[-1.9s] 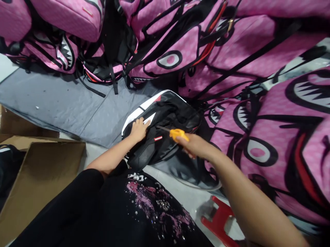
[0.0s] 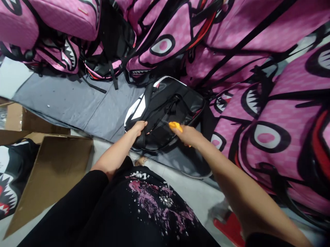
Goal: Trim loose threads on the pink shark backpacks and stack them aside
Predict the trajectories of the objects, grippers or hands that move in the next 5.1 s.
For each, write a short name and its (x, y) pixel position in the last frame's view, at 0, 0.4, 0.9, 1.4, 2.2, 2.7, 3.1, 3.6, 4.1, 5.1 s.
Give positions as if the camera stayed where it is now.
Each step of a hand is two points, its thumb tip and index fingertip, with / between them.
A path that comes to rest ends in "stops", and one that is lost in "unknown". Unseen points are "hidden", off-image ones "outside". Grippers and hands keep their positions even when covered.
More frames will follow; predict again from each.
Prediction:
yellow air blow gun: (176, 128) (173, 127) (170, 132) (169, 140) (173, 160) (156, 155) (152, 151) (152, 152) (166, 154) (165, 161)
left hand: (147, 123)/(150, 124) (149, 123)/(151, 124) (149, 123)/(150, 125) (148, 124)/(151, 124) (154, 126)/(158, 120) unknown
right hand: (172, 129)/(175, 133) (170, 128)/(175, 131) (169, 129)/(174, 131) (170, 136)/(172, 139) (174, 159)/(179, 162) (153, 161)/(162, 162) (150, 155)/(155, 153) (152, 156)/(158, 153) (164, 159)/(174, 154) (162, 164)/(170, 158)

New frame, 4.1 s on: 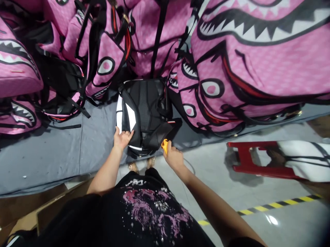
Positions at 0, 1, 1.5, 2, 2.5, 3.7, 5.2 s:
yellow air blow gun: (165, 146) (168, 152) (176, 170) (157, 176) (162, 178) hidden hidden
black and white shark backpack: (145, 115) (141, 118) (141, 119) (140, 120) (142, 119) (132, 111) (132, 123)
left hand: (116, 127)/(125, 127) (113, 134)/(125, 131) (117, 133)/(127, 132) (122, 134)/(125, 138) (142, 167)/(143, 154) (147, 133)/(139, 120) (159, 139)/(159, 138)
right hand: (166, 151)/(171, 142) (167, 156)/(169, 147) (172, 175)/(174, 167) (155, 180)/(155, 171) (160, 182)/(161, 172) unknown

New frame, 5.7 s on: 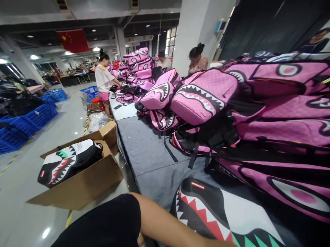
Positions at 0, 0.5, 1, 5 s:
black and white shark backpack: outside (214, 210) outside hidden

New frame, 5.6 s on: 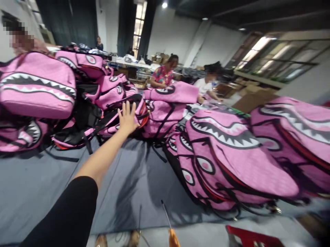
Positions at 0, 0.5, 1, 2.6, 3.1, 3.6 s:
yellow air blow gun: (166, 205) (195, 206) (145, 170) (167, 189) (167, 183) (160, 232)
pink shark backpack: (123, 118) (126, 156) (129, 179) (122, 174) (127, 175) hidden
left hand: (139, 124)/(133, 104) (119, 182)/(128, 175) (119, 207)/(106, 190) (134, 209)/(131, 193) (135, 202)/(132, 189) unknown

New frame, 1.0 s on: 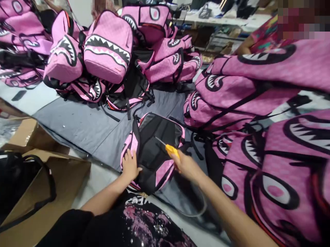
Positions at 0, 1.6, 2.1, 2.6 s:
yellow air blow gun: (172, 152) (191, 179) (193, 175) (167, 205)
pink shark backpack: (154, 152) (149, 146) (152, 148) hidden
left hand: (138, 168)/(132, 151) (150, 176)/(151, 164) (152, 172)/(153, 161) unknown
right hand: (170, 152)/(169, 154) (192, 174)/(193, 177) (195, 173)/(195, 174) (167, 213)/(171, 215)

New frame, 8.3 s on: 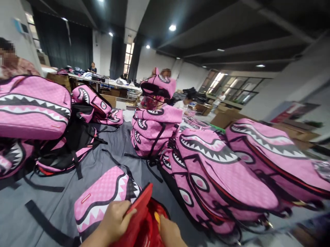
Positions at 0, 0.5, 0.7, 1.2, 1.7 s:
yellow air blow gun: hidden (144, 241) outside (155, 245) outside
pink shark backpack: (119, 209) (128, 218) (133, 214) (130, 216) (130, 220)
left hand: (135, 210)/(130, 218) (144, 217)/(135, 220) (142, 214)/(135, 216) (145, 221)/(137, 222) (145, 227)/(138, 228)

